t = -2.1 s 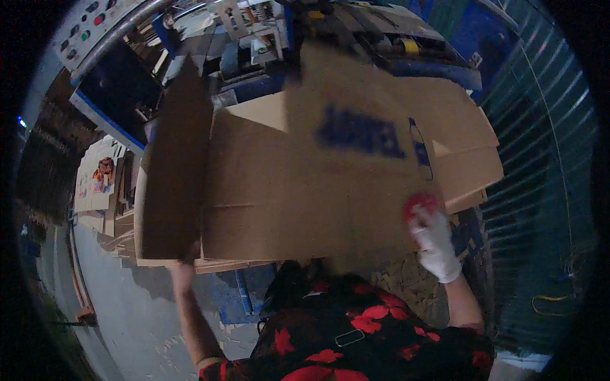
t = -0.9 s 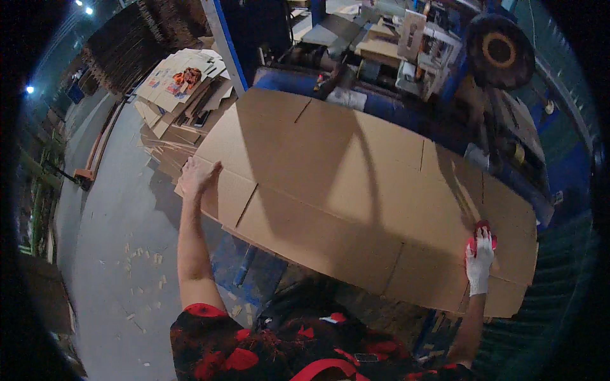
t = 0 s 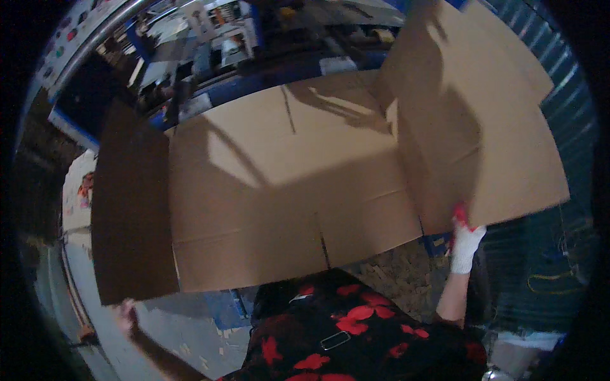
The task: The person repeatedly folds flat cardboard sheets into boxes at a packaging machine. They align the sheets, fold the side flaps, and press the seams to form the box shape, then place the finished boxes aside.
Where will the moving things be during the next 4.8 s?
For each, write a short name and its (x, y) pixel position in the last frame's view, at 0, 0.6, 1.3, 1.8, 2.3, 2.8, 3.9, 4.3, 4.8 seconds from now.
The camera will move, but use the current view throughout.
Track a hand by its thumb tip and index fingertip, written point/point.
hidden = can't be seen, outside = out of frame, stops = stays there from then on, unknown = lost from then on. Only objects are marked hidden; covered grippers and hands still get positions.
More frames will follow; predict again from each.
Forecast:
JAVEL printed cardboard box blank: (305, 176) (280, 124) (234, 57) hidden hidden hidden hidden hidden hidden
JAVEL printed cardboard box blank: hidden (319, 202) (319, 202) (295, 174) (308, 171) (273, 161) (207, 61) hidden hidden
JAVEL printed cardboard box blank: hidden hidden hidden hidden hidden (431, 134) (268, 173) (320, 181) (286, 172)
left hand: (124, 287)/(117, 274) (204, 209)/(206, 179) (197, 145)/(186, 133) (140, 268)/(134, 273) (103, 283)/(96, 272) (198, 244)/(193, 223) (143, 262)/(136, 269) (132, 275)/(119, 279) (163, 266)/(159, 258)
right hand: (452, 217)/(463, 204) (364, 158)/(345, 145) (342, 77)/(337, 65) (419, 180)/(428, 158) (471, 192)/(482, 189) (383, 200)/(364, 186) (391, 159)/(389, 138) (465, 206)/(481, 203) (421, 217)/(441, 187)

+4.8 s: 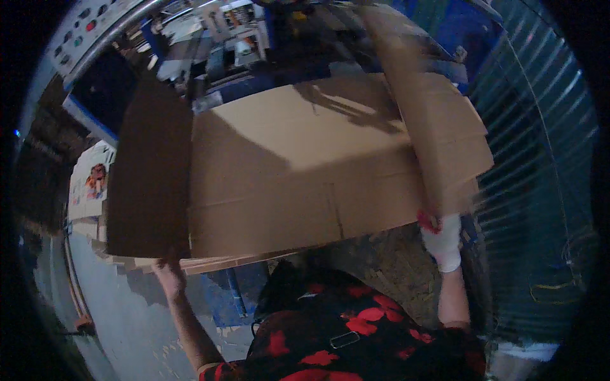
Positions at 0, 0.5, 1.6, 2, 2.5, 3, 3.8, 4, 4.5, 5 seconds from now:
JAVEL printed cardboard box blank: (300, 167) (293, 168) (294, 172) (290, 162) (289, 136) (266, 83) hidden hidden hidden hidden
JAVEL printed cardboard box blank: (462, 133) (462, 133) (462, 133) (462, 133) (462, 133) (462, 133) (267, 192) (292, 184) (331, 168) (319, 173)
left hand: (169, 252)/(166, 243) (231, 252)/(240, 228) (235, 251)/(237, 229) (230, 241)/(229, 219) (222, 215)/(223, 194) (225, 131)/(218, 114) (166, 264)/(151, 273) (162, 260)/(146, 263) (127, 260)/(130, 245) (133, 269)/(138, 260)
right hand: (429, 219)/(449, 190) (385, 207)/(386, 202) (400, 139)/(403, 124) (385, 206)/(381, 180) (371, 168)/(367, 144) (341, 94)/(341, 83) (405, 177)/(408, 158) (467, 185)/(482, 183) (462, 186)/(469, 185) (473, 191)/(472, 186)

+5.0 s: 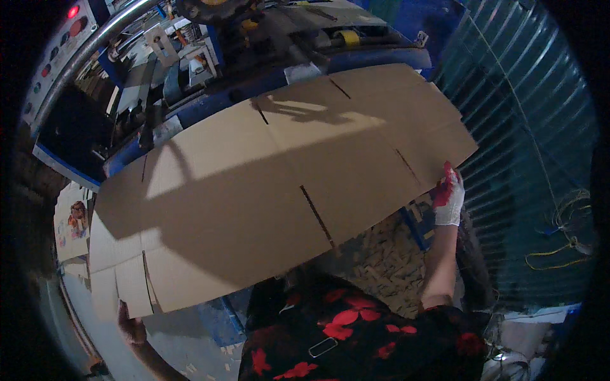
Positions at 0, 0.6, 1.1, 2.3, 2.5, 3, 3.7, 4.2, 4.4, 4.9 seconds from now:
JAVEL printed cardboard box blank: (281, 176) (253, 180) (236, 109) hidden hidden hidden hidden hidden hidden hidden
JAVEL printed cardboard box blank: hidden (219, 222) (219, 222) (219, 222) (219, 222) (219, 222) (247, 197) (286, 177) (281, 175) (279, 184)
left hand: (121, 304)/(123, 294) (195, 279)/(186, 261) (181, 187)/(181, 164) (275, 315)/(270, 319) (266, 333)/(263, 337) (278, 357)/(280, 357) (134, 292)/(134, 291) (125, 284)/(118, 287) (128, 285)/(124, 292) (121, 283)/(122, 273)
right hand: (451, 167)/(449, 163) (382, 202)/(372, 188) (328, 120)/(309, 112) (244, 281)/(217, 290) (236, 283)/(210, 293) (271, 243)/(245, 234) (429, 162)/(436, 163) (428, 175)/(443, 167) (438, 166)/(446, 159) (426, 172)/(429, 158)

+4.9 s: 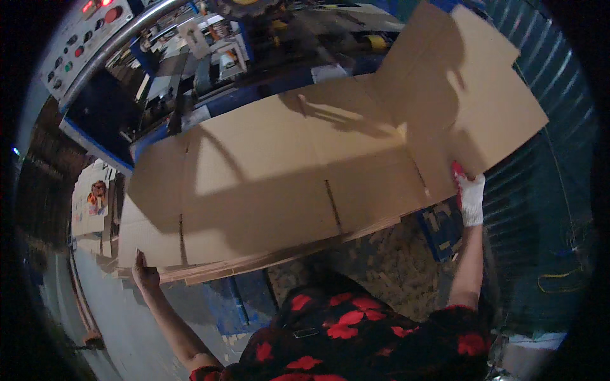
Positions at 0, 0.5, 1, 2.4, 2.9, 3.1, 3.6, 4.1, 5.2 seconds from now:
JAVEL printed cardboard box blank: (315, 167) (279, 174) (282, 170) (246, 78) hidden hidden hidden hidden hidden
JAVEL printed cardboard box blank: hidden (160, 208) (160, 208) (160, 208) (291, 186) (310, 182) (293, 194) (273, 188) hidden
JAVEL printed cardboard box blank: hidden hidden hidden hidden hidden hidden hidden (158, 224) (310, 175)
left hand: (136, 252)/(139, 243) (247, 256)/(257, 233) (250, 257)/(261, 233) (213, 140)/(202, 119) (150, 265)/(147, 270) (151, 281)/(142, 287) (177, 287)/(171, 279) (227, 268)/(233, 248) (144, 253)/(136, 255)
right hand: (455, 173)/(458, 159) (392, 200)/(390, 196) (397, 199)/(391, 192) (330, 89)/(327, 69) (433, 182)/(449, 161) (457, 194)/(475, 188) (464, 205)/(488, 194) (393, 219)/(389, 214) (401, 168)/(408, 149)

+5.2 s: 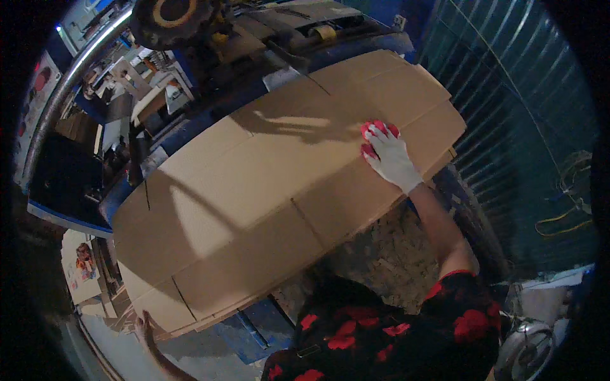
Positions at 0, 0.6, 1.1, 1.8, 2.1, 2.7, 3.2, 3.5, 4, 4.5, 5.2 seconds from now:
JAVEL printed cardboard box blank: (276, 186) (289, 213) (243, 198) (230, 174) (248, 167) (235, 174) (213, 141) (192, 114) (189, 98) hidden hidden
JAVEL printed cardboard box blank: hidden hidden (275, 254) (275, 254) (275, 254) (275, 254) (275, 254) (275, 254) (275, 254) (251, 227) (249, 244)
left hand: (142, 310)/(136, 313) (132, 350)/(122, 341) (203, 291)/(195, 270) (222, 152)/(211, 132) (203, 168)/(193, 152) (199, 291)/(161, 275) (178, 227)/(175, 200) (166, 173)/(159, 151) (174, 175)/(167, 160) (157, 322)/(150, 322) (172, 327)/(161, 320)
right hand: (367, 152)/(369, 130) (458, 180)/(460, 172) (371, 195)/(351, 183) (358, 179)/(337, 166) (356, 179)/(335, 166) (353, 177)/(331, 166) (331, 130)/(307, 123) (290, 87)/(278, 80) (284, 91)/(276, 76) (390, 177)/(389, 154) (415, 211)/(415, 193)

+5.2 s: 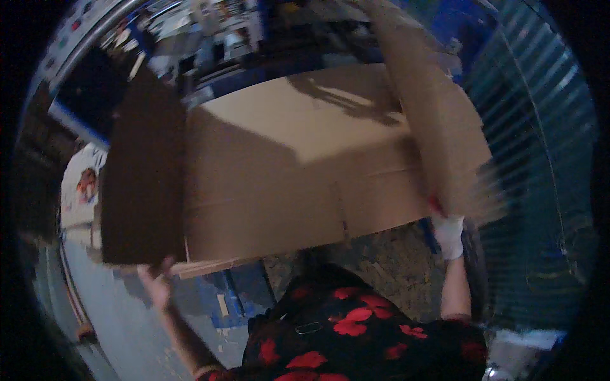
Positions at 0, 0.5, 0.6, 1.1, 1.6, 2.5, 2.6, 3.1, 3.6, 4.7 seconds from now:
JAVEL printed cardboard box blank: (300, 167) (284, 171) (291, 168) (268, 74) hidden hidden hidden hidden hidden hidden
JAVEL printed cardboard box blank: hidden (312, 243) (312, 243) (312, 243) (331, 187) (315, 188) (306, 182) (278, 93) (248, 47) hidden
JAVEL printed cardboard box blank: hidden hidden hidden hidden hidden (466, 163) (466, 163) (466, 163) (466, 163) (335, 191)
left hand: (164, 259)/(154, 250) (231, 242)/(238, 219) (231, 235)/(234, 211) (201, 128)/(200, 107) (149, 271)/(137, 266) (203, 272)/(189, 258) (209, 260)/(206, 241) (207, 152)/(211, 131) (153, 220)/(144, 223) (124, 289)/(108, 272)
right hand: (432, 206)/(436, 188) (406, 198)/(393, 186) (405, 188)/(390, 177) (361, 82)/(350, 70) (412, 205)/(418, 186) (419, 239)/(408, 228) (411, 228)/(396, 218) (370, 120)/(360, 108) (412, 127)/(415, 108) (465, 203)/(468, 200)

